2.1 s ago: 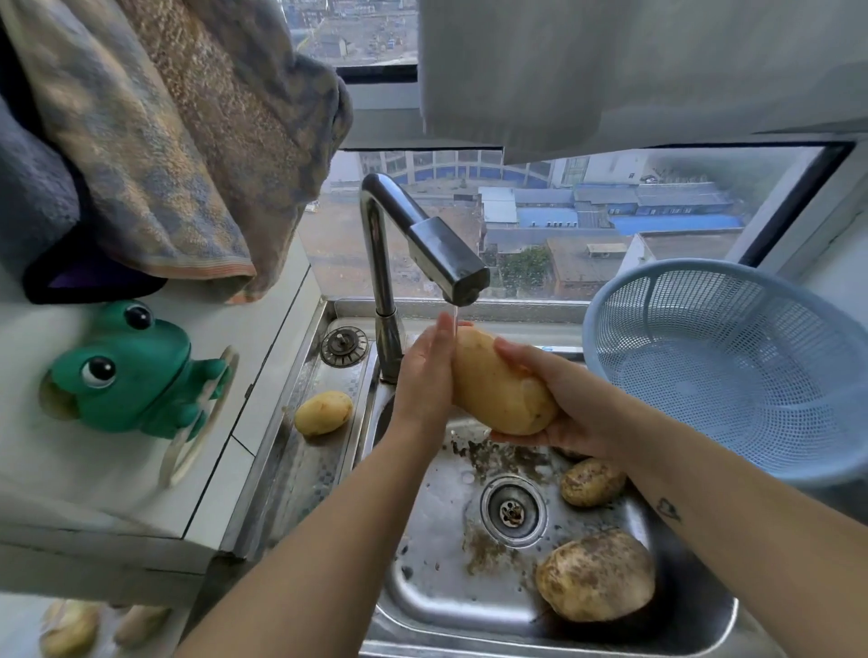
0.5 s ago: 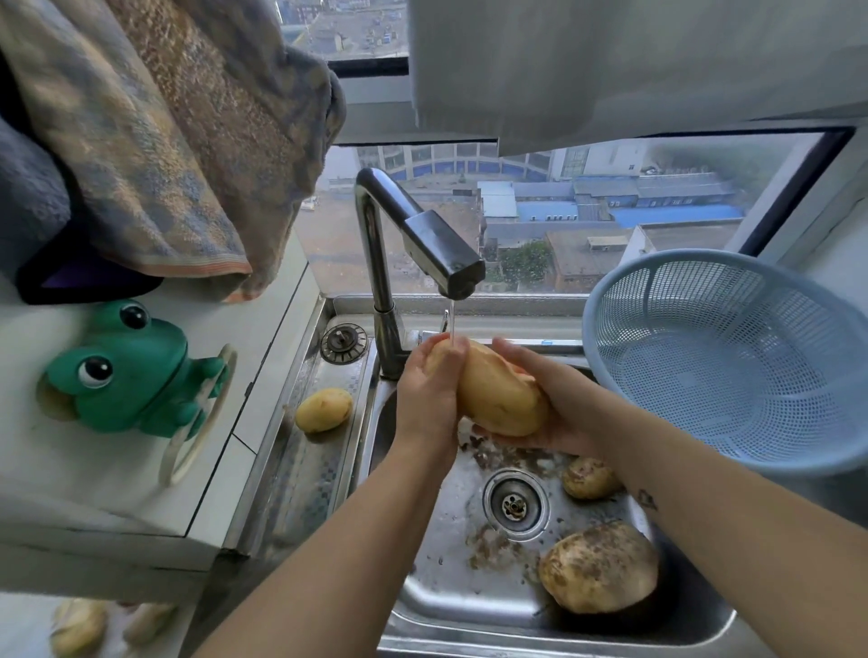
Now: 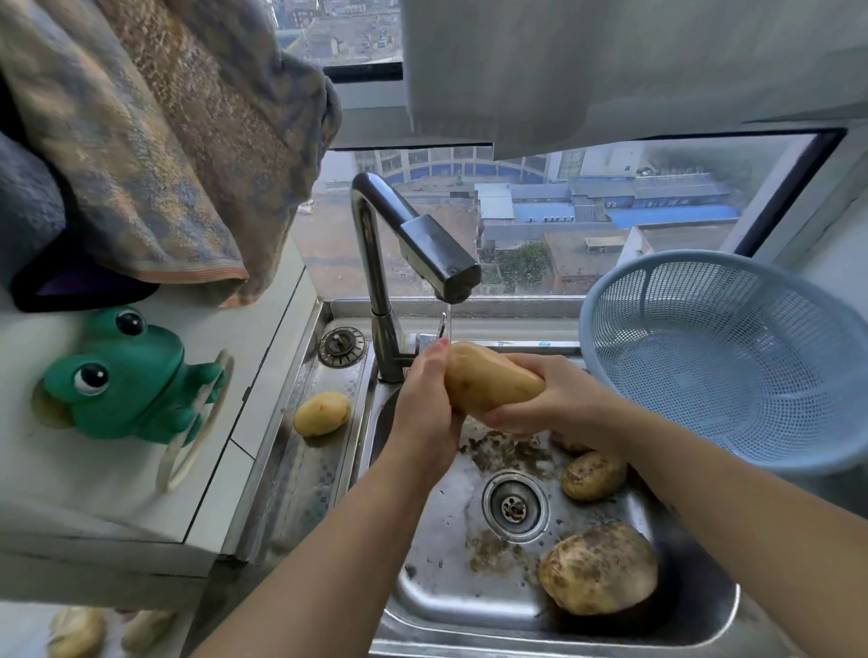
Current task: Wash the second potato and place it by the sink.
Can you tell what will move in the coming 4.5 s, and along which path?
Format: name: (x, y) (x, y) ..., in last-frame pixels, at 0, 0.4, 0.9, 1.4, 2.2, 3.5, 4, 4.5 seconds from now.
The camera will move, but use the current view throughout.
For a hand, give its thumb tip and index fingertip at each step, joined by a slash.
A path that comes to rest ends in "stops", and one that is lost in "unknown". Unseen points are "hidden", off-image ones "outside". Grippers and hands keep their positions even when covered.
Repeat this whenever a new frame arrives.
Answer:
large oblong yellow potato: (488, 380) (494, 368) (483, 378) (487, 387) (474, 382) (496, 382) (470, 368) (449, 364)
left hand: (441, 342)/(456, 341) (498, 336)/(484, 319) (446, 330)/(472, 329) (446, 346)/(462, 337) (471, 336)/(455, 331) (473, 328)/(465, 320) (416, 331)/(443, 329) (410, 315)/(413, 307)
right hand: (479, 423)/(469, 378) (475, 417)/(479, 381) (468, 425)/(471, 382) (483, 438)/(478, 374) (458, 420)/(469, 379) (486, 336)/(453, 398) (447, 370)/(456, 329) (447, 325)/(436, 322)

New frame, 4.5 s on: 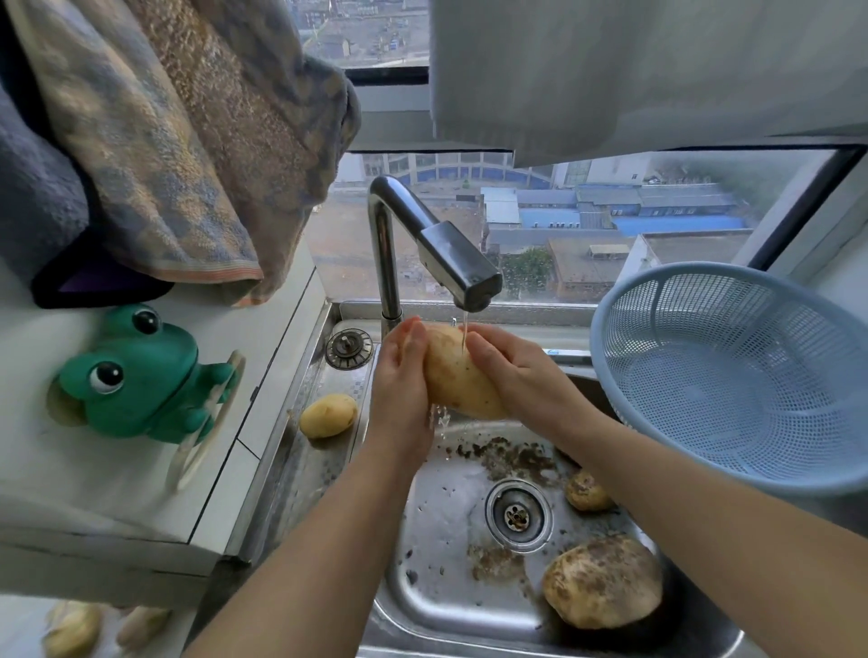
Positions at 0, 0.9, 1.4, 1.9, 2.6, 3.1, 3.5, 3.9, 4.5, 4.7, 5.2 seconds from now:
large oblong yellow potato: (461, 372) (466, 362) (461, 384) (465, 381) (463, 386) (452, 391) (448, 395) (461, 383) (473, 381) (474, 375) (460, 370)
left hand: (423, 321)/(425, 313) (467, 310)/(435, 290) (407, 307)/(435, 305) (415, 308)/(446, 306) (417, 315)/(449, 318) (419, 311)/(453, 316) (405, 318)/(437, 329) (416, 317)/(460, 331) (496, 346)/(450, 307) (515, 360)/(461, 305) (433, 319)/(448, 319)
right hand: (461, 332)/(448, 329) (485, 342)/(453, 356) (418, 315)/(416, 326) (444, 317)/(435, 307) (446, 335)/(435, 312) (444, 321)/(430, 322) (451, 326)/(415, 333) (482, 318)/(432, 363) (479, 321)/(450, 363) (496, 319)/(462, 369) (438, 403)/(453, 332)

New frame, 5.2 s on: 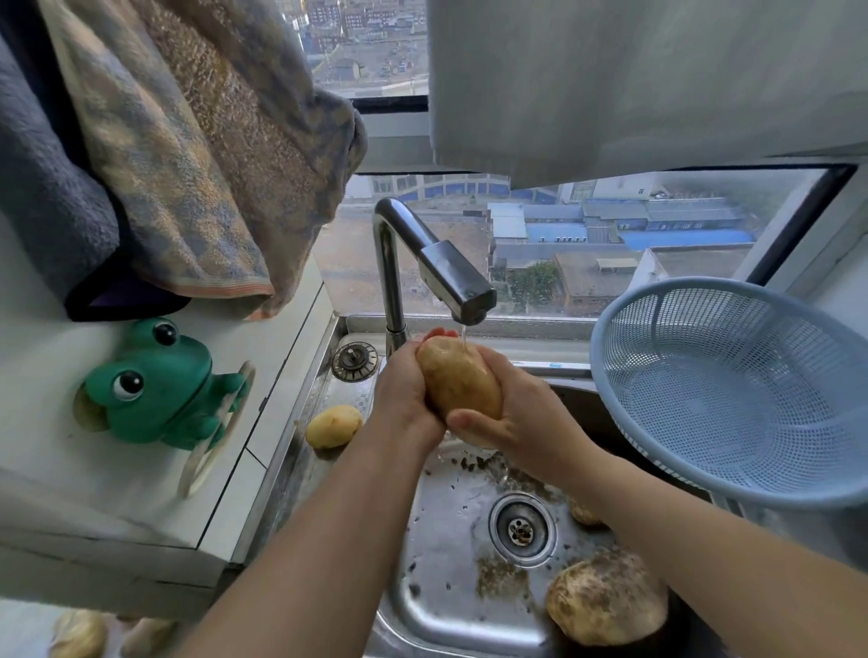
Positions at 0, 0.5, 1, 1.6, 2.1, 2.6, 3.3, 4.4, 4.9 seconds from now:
large oblong yellow potato: (460, 381) (476, 374) (508, 341) (502, 358) (529, 353) (535, 338) (487, 364) (470, 377) (438, 388)
left hand: (435, 332)/(449, 332) (441, 333)/(453, 314) (467, 335)/(493, 335) (474, 343)/(495, 356) (488, 309)/(509, 336) (486, 310)/(516, 345) (460, 356)/(496, 381) (437, 368)/(463, 386) (426, 377)/(478, 423)
right hand: (437, 412)/(454, 345) (454, 358)/(452, 329) (509, 304)/(490, 290) (502, 317)/(491, 308) (537, 318)/(527, 295) (541, 298)/(532, 279) (478, 324)/(483, 311) (476, 325)/(460, 317) (415, 369)/(434, 325)

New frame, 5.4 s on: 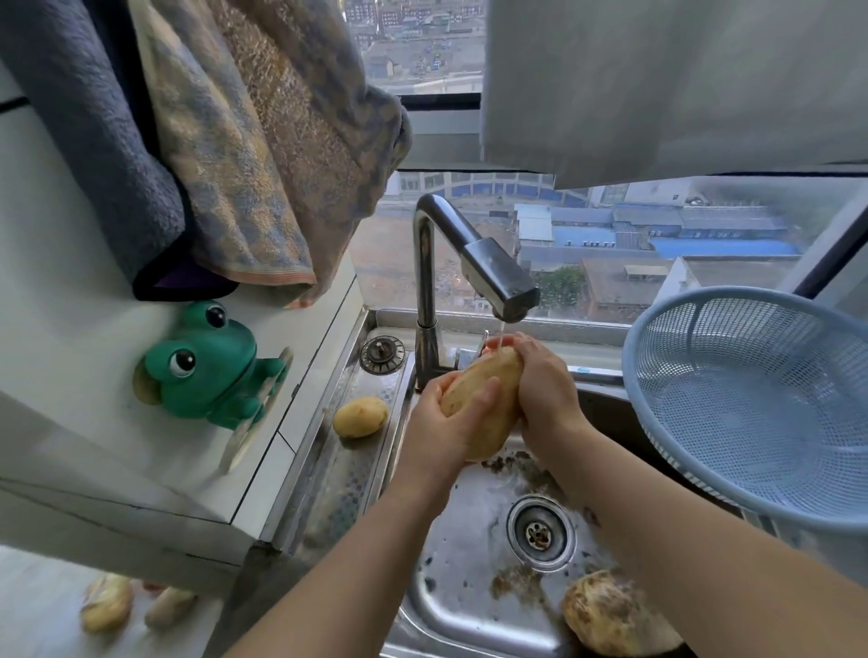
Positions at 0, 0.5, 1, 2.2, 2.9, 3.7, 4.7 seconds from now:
large oblong yellow potato: (484, 400) (481, 411) (453, 412) (547, 371) (557, 411) (494, 390) (550, 371)
left hand: (503, 380)/(478, 370) (467, 378)/(507, 415) (441, 393)/(478, 400) (507, 350)/(533, 375) (540, 306)/(569, 336) (459, 399)/(490, 411) (525, 384)/(513, 348)
right hand: (512, 334)/(486, 344) (475, 336)/(464, 349) (459, 330)/(443, 351) (578, 310)/(547, 343) (550, 391)/(515, 377) (500, 343)/(475, 353) (573, 333)/(540, 349)

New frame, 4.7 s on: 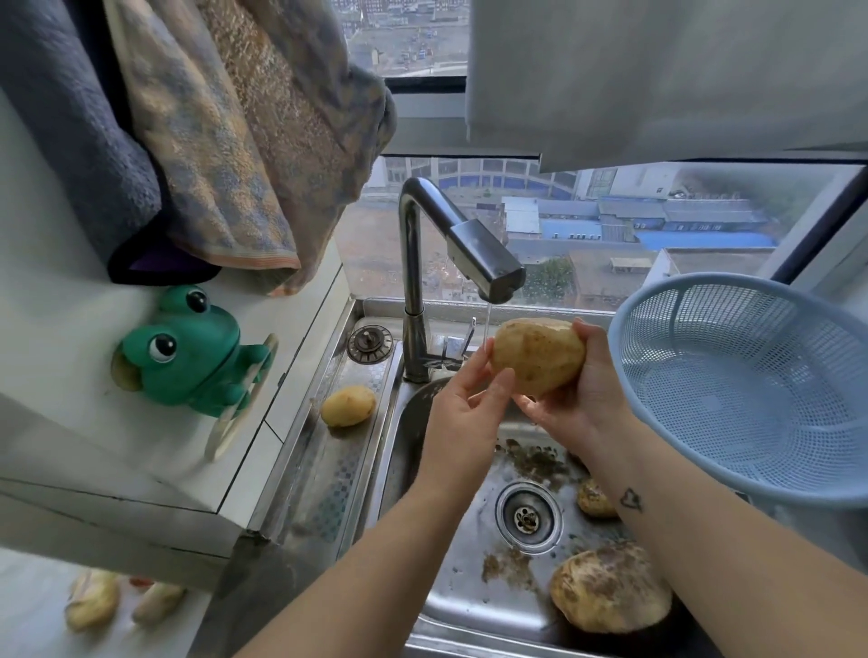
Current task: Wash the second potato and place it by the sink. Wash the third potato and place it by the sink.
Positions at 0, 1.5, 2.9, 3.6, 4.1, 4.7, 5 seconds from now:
large oblong yellow potato: (537, 355) (529, 489) (341, 448) stops
medium oval potato: (595, 498) (595, 498) (595, 498) (623, 477) (567, 484) (473, 416) (486, 399)
left hand: (512, 367)/(500, 332) (490, 475)/(476, 457) (402, 455)/(400, 447) (468, 404)/(485, 414) (464, 403)/(491, 411) (456, 382)/(492, 404) (466, 362)/(502, 388)
right hand: (560, 317)/(528, 334) (496, 493)/(530, 457) (413, 457)/(411, 440) (589, 496)/(576, 481) (559, 494)/(544, 466) (450, 420)/(463, 369) (456, 358)/(473, 355)

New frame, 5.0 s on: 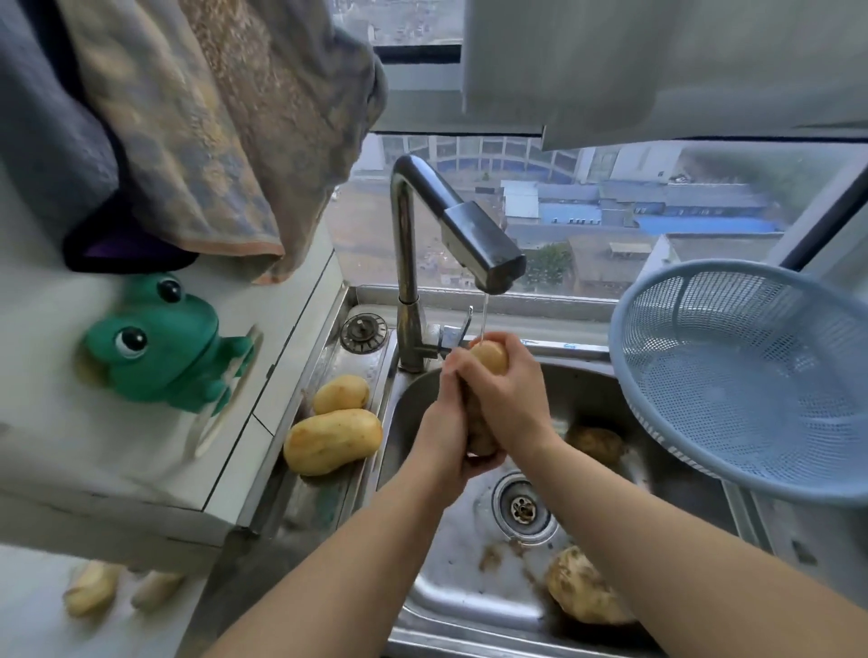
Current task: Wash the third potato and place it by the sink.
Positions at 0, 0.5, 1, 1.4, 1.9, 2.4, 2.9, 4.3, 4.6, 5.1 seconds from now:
medium oval potato: (483, 395) (485, 393) (470, 401) (474, 404) (474, 405) (475, 411) (458, 406) (470, 420) (478, 415) (466, 397)
left hand: (462, 354)/(499, 381) (503, 360)/(509, 374) (445, 353)/(496, 394) (481, 369)/(475, 370) (451, 366)/(463, 366) (448, 370)/(468, 372) (438, 360)/(471, 382) (476, 401)/(476, 385) (501, 404)/(504, 399) (440, 359)/(476, 375)
right hand: (451, 350)/(469, 347) (509, 335)/(476, 339) (453, 333)/(452, 342) (489, 346)/(469, 348) (470, 356)/(461, 340) (455, 391)/(458, 340) (448, 385)/(452, 332) (473, 401)/(447, 348) (455, 340)/(451, 342) (431, 381)/(459, 323)

